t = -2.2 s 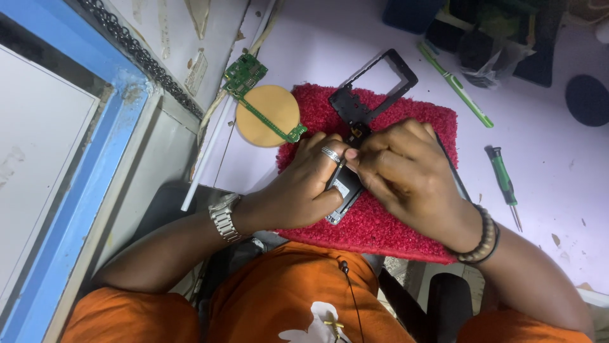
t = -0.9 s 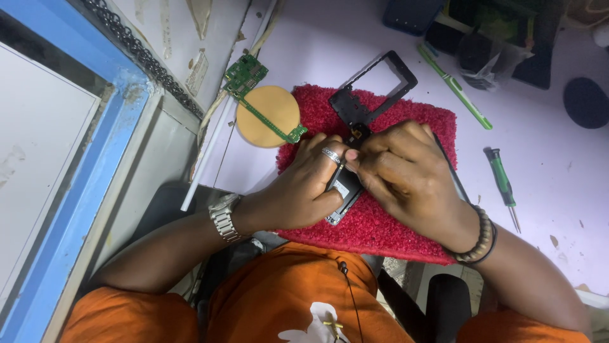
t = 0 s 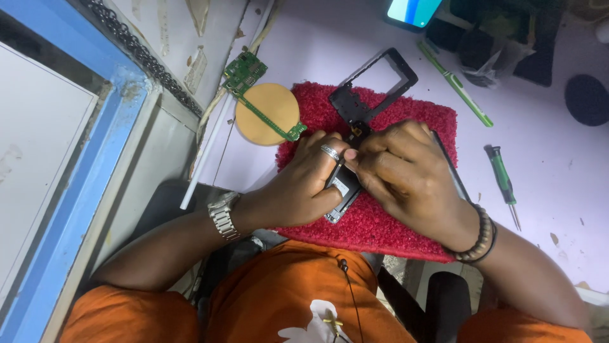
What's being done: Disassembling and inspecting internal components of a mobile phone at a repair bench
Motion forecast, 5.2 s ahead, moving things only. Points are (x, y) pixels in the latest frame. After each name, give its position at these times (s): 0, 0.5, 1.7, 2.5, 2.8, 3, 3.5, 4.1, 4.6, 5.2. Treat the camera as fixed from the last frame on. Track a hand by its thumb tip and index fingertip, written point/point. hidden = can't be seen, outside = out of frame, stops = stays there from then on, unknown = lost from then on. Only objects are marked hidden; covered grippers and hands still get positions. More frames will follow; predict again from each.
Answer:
green toothbrush: (456, 84) hidden (389, 143) (383, 133) (405, 115) (396, 127) (386, 127) (428, 79) (456, 93) (456, 93)
left hand: (334, 182)/(352, 159) (329, 184)/(348, 166) (335, 174)/(346, 149) (328, 179)/(342, 158) (330, 183)/(343, 162) (330, 178)/(343, 153) (327, 179)/(338, 160) (325, 174)/(341, 161) (329, 177)/(346, 163) (358, 181)/(353, 158)
right hand: (351, 165)/(364, 171) (394, 111)/(401, 117) (391, 139)/(386, 144) (392, 123)/(386, 140) (400, 123)/(392, 142) (391, 130)/(386, 146) (402, 125)/(387, 141) (427, 82)/(423, 95) (389, 114)/(404, 111) (382, 140)/(388, 133)

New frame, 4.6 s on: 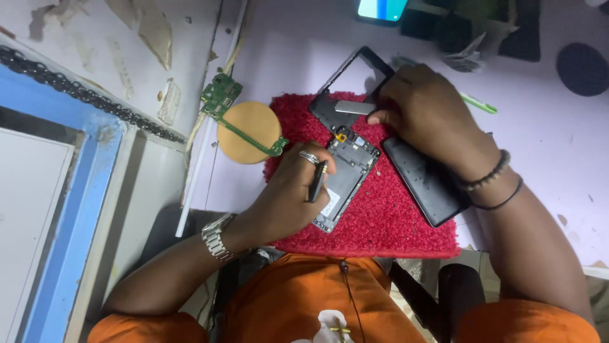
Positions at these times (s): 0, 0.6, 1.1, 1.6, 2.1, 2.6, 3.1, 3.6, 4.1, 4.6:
flat metal blade: (362, 109) (339, 129) (367, 141) (379, 134) (336, 200) (332, 159) (317, 173) stops
thin black phone battery: (318, 181) (314, 180) (315, 183) (308, 180) (312, 182) (303, 177) stops
left hand: (313, 188)/(328, 173) (341, 191)/(334, 168) (321, 189)/(325, 172) (329, 181)/(325, 163) (317, 186)/(319, 167) (306, 178)/(310, 178) (310, 177)/(310, 178) (310, 174)/(310, 176) stops
right hand: (367, 117)/(384, 110) (356, 149)/(362, 141) (362, 151)/(356, 153) (389, 134)/(358, 152) (349, 192)/(343, 168) (357, 161)/(342, 124) (351, 170)/(337, 153) (342, 170)/(334, 153) (339, 169)/(329, 159) (340, 168)/(328, 159)

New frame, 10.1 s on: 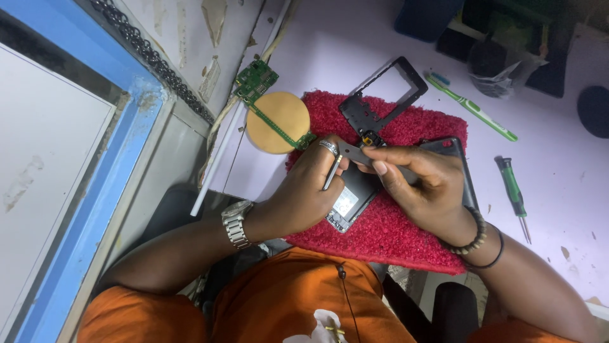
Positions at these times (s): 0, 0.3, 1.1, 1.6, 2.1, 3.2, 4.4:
flat metal blade: (378, 162) (378, 163) (377, 164) (416, 132) (391, 144) (377, 170) (365, 173)
thin black phone battery: (332, 171) (333, 173) (332, 173) (333, 173) (334, 178) (337, 189) (339, 188)
left hand: (334, 171)/(345, 161) (335, 173)/(347, 162) (335, 171)/(347, 160) (332, 175)/(342, 171) (335, 177)/(342, 177) (344, 184)/(353, 169) (343, 183)/(357, 171)
right hand: (376, 165)/(366, 154) (377, 167)/(367, 157) (376, 166)/(367, 156) (421, 146)/(418, 120) (435, 167)/(393, 153) (362, 177)/(378, 170) (362, 176)/(363, 179)

